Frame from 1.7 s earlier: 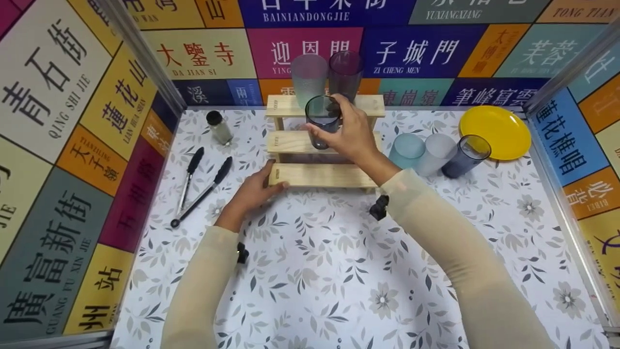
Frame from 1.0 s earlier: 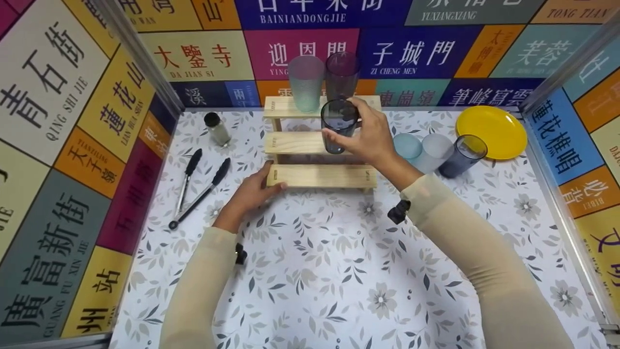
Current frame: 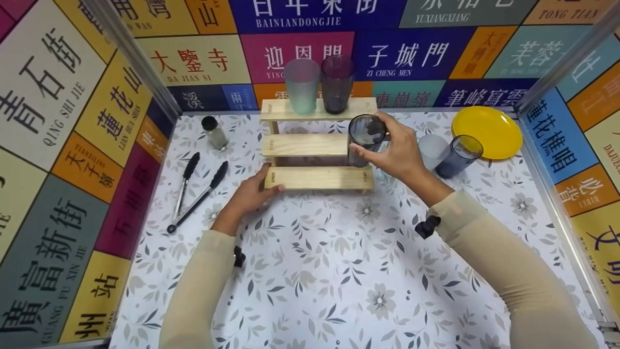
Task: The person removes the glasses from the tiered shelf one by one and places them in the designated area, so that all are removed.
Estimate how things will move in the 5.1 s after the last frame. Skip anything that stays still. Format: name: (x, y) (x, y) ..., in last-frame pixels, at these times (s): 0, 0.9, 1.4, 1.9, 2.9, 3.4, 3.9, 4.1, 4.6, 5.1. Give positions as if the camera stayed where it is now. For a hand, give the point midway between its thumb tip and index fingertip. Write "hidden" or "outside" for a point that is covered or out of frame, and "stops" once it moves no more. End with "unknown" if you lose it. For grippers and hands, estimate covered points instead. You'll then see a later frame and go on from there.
dark blue-gray translucent glass: (365, 139) (386, 152) (394, 160) (401, 168) (407, 177) (405, 178) (404, 178) (403, 178) (404, 179) (397, 181)
right hand: (367, 128) (388, 141) (395, 150) (403, 158) (409, 168) (407, 169) (407, 168) (408, 168) (411, 168) (428, 154)

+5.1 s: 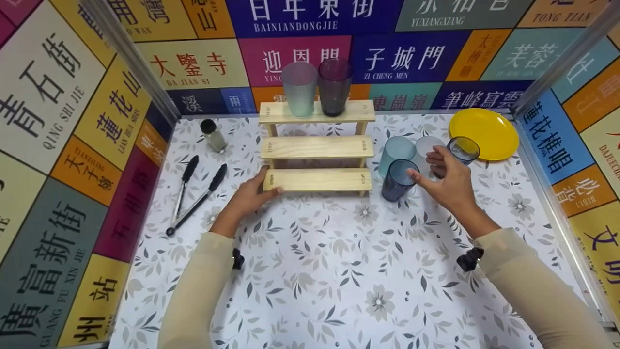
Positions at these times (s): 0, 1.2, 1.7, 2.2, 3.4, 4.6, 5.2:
dark purple-blue translucent glass: (334, 86) (334, 86) (334, 86) (335, 86) (335, 86) (366, 91) (393, 105)
right hand: (425, 156) (393, 103) (365, 89) (345, 76) (334, 70) (365, 76) (393, 90)

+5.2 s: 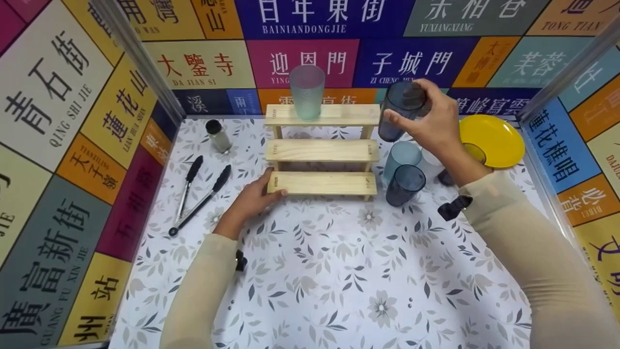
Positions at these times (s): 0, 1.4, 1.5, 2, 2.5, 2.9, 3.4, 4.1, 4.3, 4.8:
dark purple-blue translucent glass: (400, 110) (443, 152) (445, 155) (456, 162) (453, 168) (447, 174) (442, 181) (438, 185) stops
right hand: (402, 95) (447, 139) (447, 143) (460, 150) (455, 156) (451, 164) (447, 172) (441, 177) stops

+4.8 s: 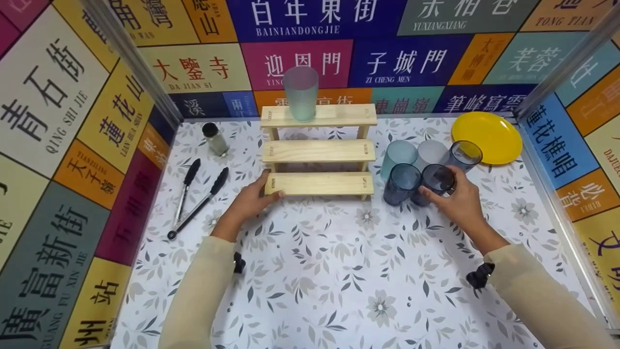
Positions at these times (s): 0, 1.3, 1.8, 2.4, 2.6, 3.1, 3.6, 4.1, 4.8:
right hand: (438, 174) (448, 164) (448, 145) (427, 128) (420, 123) (394, 111) (366, 100) (333, 97) (307, 82)

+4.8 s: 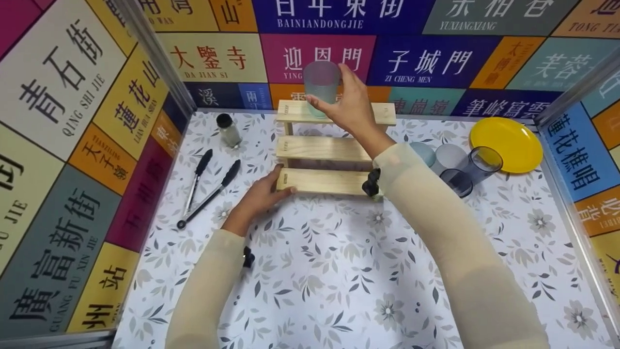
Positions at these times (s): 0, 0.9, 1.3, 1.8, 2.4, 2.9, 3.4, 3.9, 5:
frosted pale green glass: (322, 87) (321, 88) (326, 87) (337, 86) (359, 88) (375, 93) (394, 99) (408, 105) (440, 128)
right hand: (328, 78) (324, 72) (329, 71) (340, 69) (360, 73) (379, 78) (397, 86) (411, 93) (443, 117)

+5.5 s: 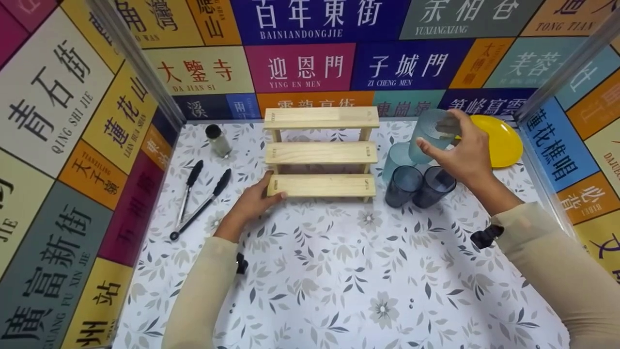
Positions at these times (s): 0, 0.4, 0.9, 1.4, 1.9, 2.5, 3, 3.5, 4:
frosted pale green glass: (433, 135) (445, 143) (461, 150) (479, 156) (485, 164) (479, 179) (469, 188) (464, 192) (463, 192)
right hand: (436, 123) (448, 130) (466, 138) (483, 143) (489, 152) (481, 168) (477, 177) (472, 180) (472, 179)

